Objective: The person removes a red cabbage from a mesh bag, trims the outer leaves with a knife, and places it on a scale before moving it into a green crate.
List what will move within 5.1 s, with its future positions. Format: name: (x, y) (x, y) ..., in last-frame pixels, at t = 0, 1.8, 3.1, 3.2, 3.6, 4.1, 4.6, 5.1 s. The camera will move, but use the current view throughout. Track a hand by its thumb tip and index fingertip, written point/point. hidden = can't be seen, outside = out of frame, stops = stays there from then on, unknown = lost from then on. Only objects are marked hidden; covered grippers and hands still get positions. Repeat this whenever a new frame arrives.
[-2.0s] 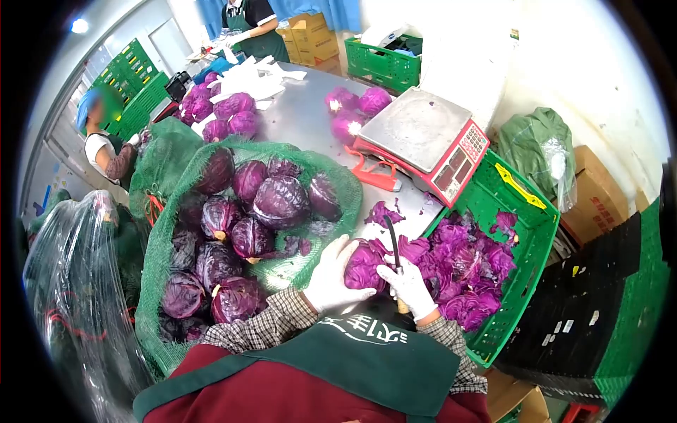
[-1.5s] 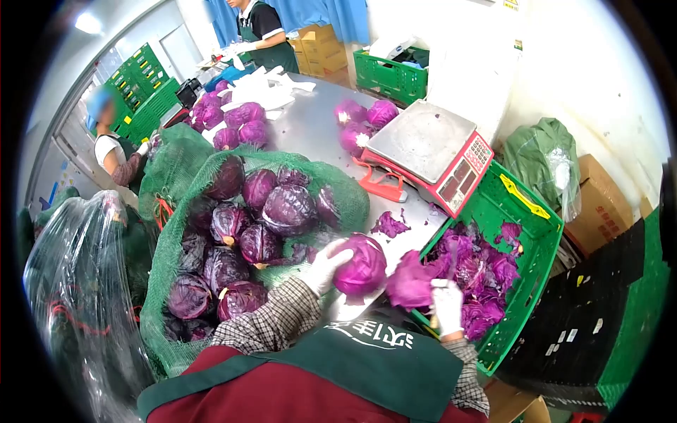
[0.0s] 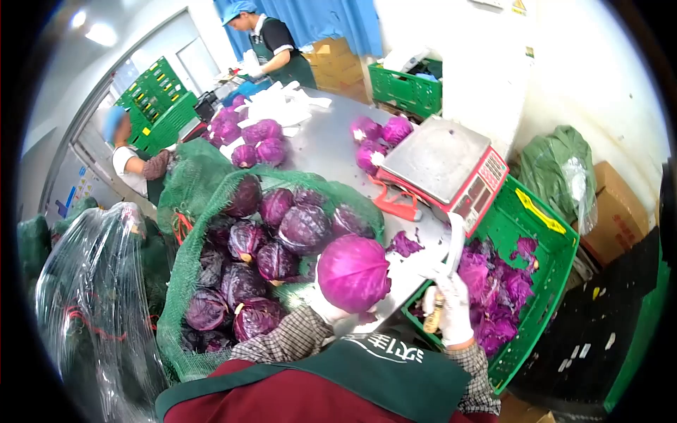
curved knife with wooden handle: (449, 270) (418, 235) (418, 260) (411, 268) (420, 288) (449, 273) (423, 301) (424, 287)
bright peeled red cabbage: (352, 273) (307, 110) stops
large red cabbage: (305, 228) (305, 228) (345, 280) (360, 286) (381, 285) (396, 300) (394, 284) (401, 274)
left hand: (369, 271)/(387, 261) (255, 124)/(263, 134) (353, 305)/(332, 248) (370, 313)/(354, 251) (390, 260)/(368, 251) (387, 307)/(369, 267) (395, 311)/(387, 248) (403, 297)/(397, 242)
right hand: (438, 281)/(429, 269) (405, 259)/(413, 255) (405, 278)/(403, 269) (402, 289)/(402, 281) (412, 304)/(409, 304) (431, 287)/(433, 285) (419, 320)/(424, 316) (426, 301)/(432, 300)

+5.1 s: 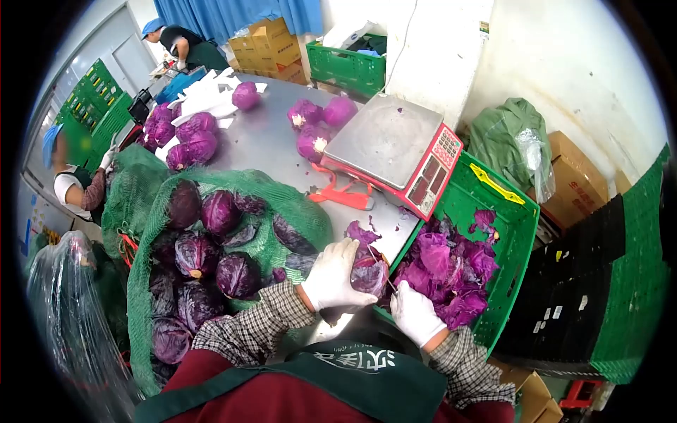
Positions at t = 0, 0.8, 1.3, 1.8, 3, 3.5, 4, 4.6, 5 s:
curved knife with wooden handle: (389, 281) (399, 270) (391, 266) (480, 269) hidden (376, 253) (374, 264) (373, 273) (391, 263)
large red cabbage: (363, 273) (359, 279) (369, 280) (342, 270) hidden (365, 255) (351, 260) (366, 269) (376, 273)
left hand: (370, 298)/(354, 240) (362, 323)/(345, 259) (377, 309)/(368, 255) (338, 303)/(312, 247) unknown
right hand: (394, 296)/(400, 293) (391, 289)/(395, 273) (395, 289)/(399, 265) (467, 273)/(471, 266) unknown

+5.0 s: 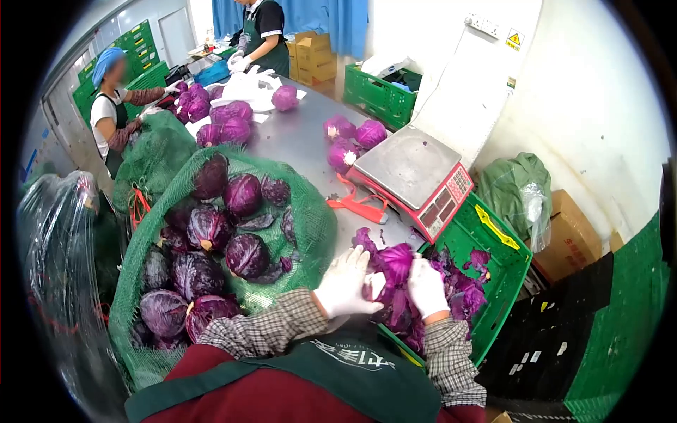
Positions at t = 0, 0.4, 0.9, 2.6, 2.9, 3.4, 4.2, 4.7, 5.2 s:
curved knife with wooden handle: (399, 271) (414, 267) hidden (384, 256) hidden hidden (445, 295) (387, 263) (382, 269)
large red cabbage: (379, 283) (366, 289) (355, 270) (364, 273) hidden hidden (351, 262) (354, 263) (348, 265)
purple cabbage leaf: (397, 263) (433, 281) (431, 274) hidden hidden hidden hidden hidden hidden
left hand: (377, 305)/(362, 253) (345, 307)/(364, 253) (358, 287)/(337, 232) (373, 299)/(347, 245) unknown
right hand: (418, 270)/(416, 261) (405, 286)/(411, 270) (426, 301)/(431, 297) (376, 289)/(389, 267) unknown

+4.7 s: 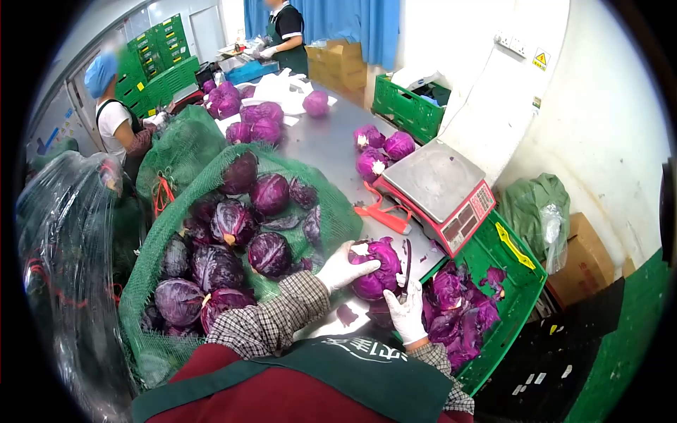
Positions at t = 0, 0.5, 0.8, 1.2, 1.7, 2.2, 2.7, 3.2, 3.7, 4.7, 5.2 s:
curved knife with wooden handle: (407, 273) (401, 279) (416, 280) (454, 268) (428, 271) (397, 272) (405, 254) (462, 283) (387, 273) (400, 277) (402, 270)
large red cabbage: (376, 270) (370, 272) (367, 272) (371, 281) (378, 280) (378, 281) (384, 274) (365, 282) (361, 269) (373, 276) (382, 282)
left hand: (378, 265)/(362, 244) (369, 270)/(355, 247) (363, 271)/(351, 248) (370, 292)/(377, 252) (379, 307)/(368, 245) (384, 302)/(369, 245) (393, 297)/(377, 251) (363, 307)/(349, 252) (362, 281)/(354, 243) (362, 297)/(350, 240) (389, 303)/(369, 253)
right hand: (383, 294)/(399, 277) (388, 300)/(392, 290) (397, 300)/(404, 292) (437, 284)/(445, 272) (395, 289)/(401, 282) (392, 290)/(404, 266) (406, 272)/(409, 262) (446, 304)/(453, 294) (377, 295)/(381, 277) (385, 295)/(391, 286) (398, 295)/(404, 274)

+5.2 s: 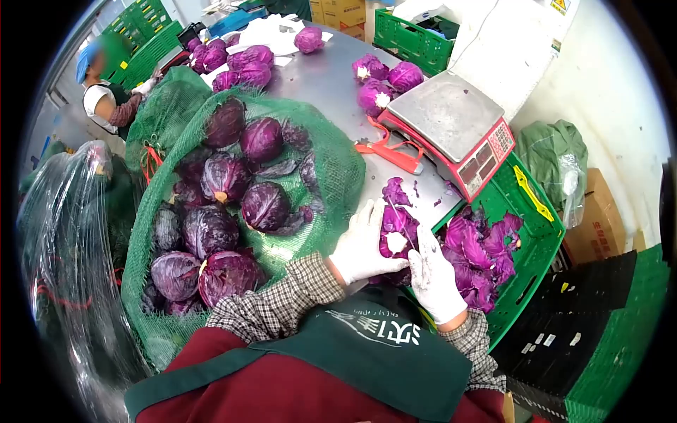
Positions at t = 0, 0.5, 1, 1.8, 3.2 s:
curved knife with wooden handle: (417, 224) (419, 216) (416, 212) (419, 218) (420, 245)
left hand: (401, 262)/(377, 202) (404, 270)/(387, 201) (403, 264)/(389, 198) (391, 270)/(404, 206) (404, 270)/(394, 200)
right hand: (412, 254)/(419, 229) (409, 239)/(416, 217) (420, 230)/(429, 229) (422, 243)/(421, 233) (420, 257)/(432, 232)

